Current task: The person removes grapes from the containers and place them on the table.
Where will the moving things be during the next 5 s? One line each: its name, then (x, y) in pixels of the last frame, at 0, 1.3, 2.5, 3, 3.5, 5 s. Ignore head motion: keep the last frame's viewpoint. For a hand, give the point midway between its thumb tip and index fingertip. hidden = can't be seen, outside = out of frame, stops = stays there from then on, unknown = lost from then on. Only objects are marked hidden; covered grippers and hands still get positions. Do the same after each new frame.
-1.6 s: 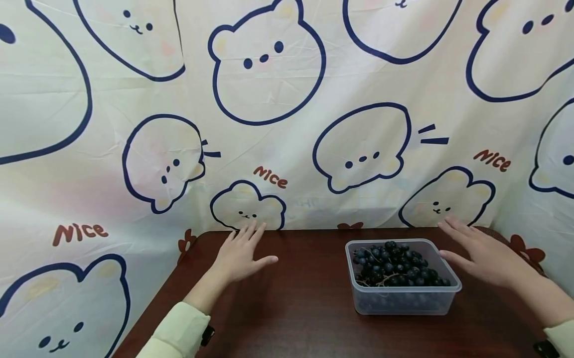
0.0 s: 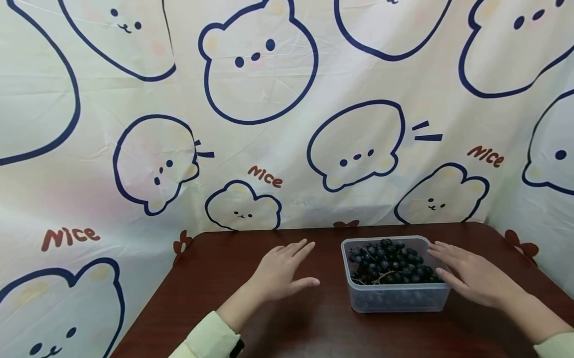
left hand: (312, 261) (379, 268) (398, 273) (392, 279) (391, 276) (394, 267)

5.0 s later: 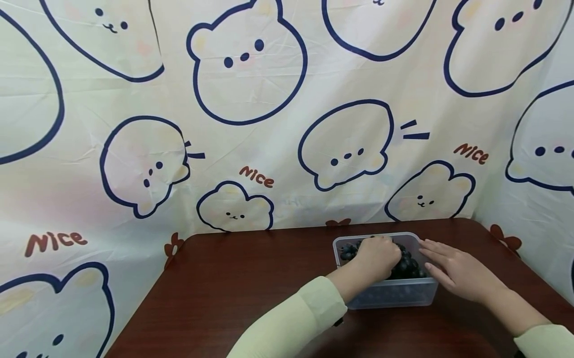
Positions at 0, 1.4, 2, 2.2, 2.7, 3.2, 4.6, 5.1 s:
small curved bunch of dark grapes: (384, 260) (369, 249) (362, 243) (357, 239) (343, 228) (324, 220) (299, 233) (301, 240)
left hand: (385, 264) (380, 238) (373, 230) (369, 226) (354, 215) (329, 206) (301, 220) (303, 226)

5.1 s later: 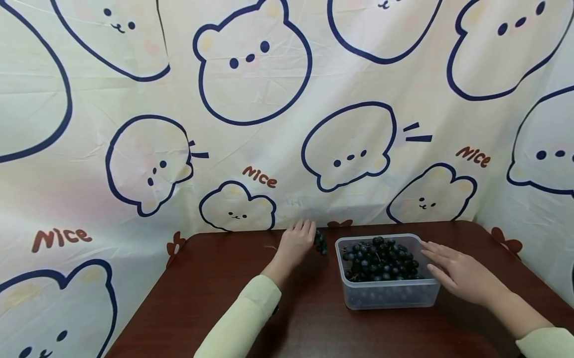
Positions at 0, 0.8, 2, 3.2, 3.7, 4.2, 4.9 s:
small curved bunch of dark grapes: (304, 240) (300, 248) (297, 248) stops
left hand: (306, 226) (297, 241) (292, 246) (300, 243) (316, 234) (339, 234) (373, 244)

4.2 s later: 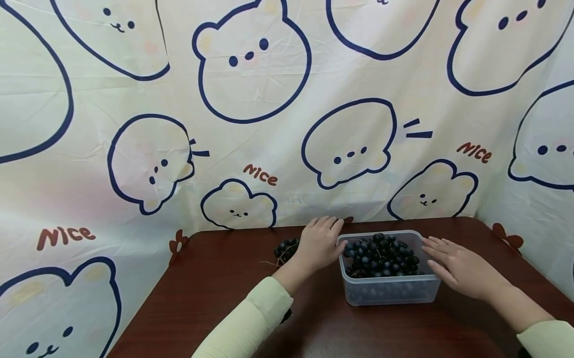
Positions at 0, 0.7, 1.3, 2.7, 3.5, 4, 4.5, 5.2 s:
left hand: (339, 231) (374, 240) (381, 247) (376, 250) (376, 252) (377, 256) (377, 254) (376, 249)

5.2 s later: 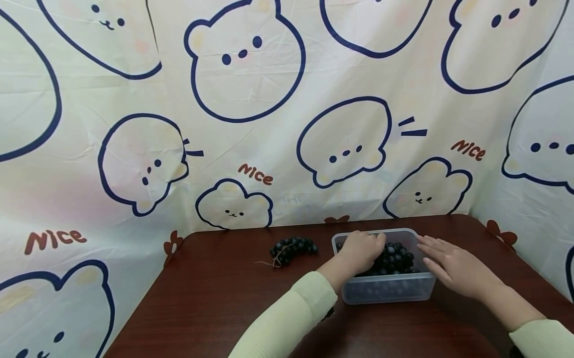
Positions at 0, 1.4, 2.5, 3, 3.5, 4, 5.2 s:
long bunch of dark grapes: (378, 250) (376, 244) (368, 232) (363, 224) (350, 219) (328, 217) (259, 215)
left hand: (371, 248) (387, 236) (379, 226) (374, 219) (359, 208) (330, 204) (254, 203)

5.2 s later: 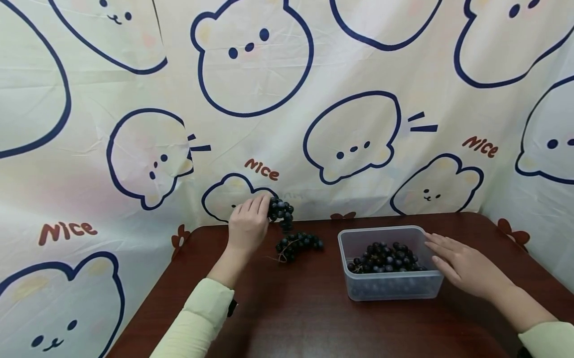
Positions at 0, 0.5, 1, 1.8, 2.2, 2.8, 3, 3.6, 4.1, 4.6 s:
long bunch of dark grapes: (265, 211) (245, 216) (240, 221) (246, 229) (248, 234) (246, 240) stops
left hand: (261, 199) (239, 205) (231, 212) (239, 223) (242, 233) (239, 238) (239, 239) (237, 237) (239, 238) (242, 241)

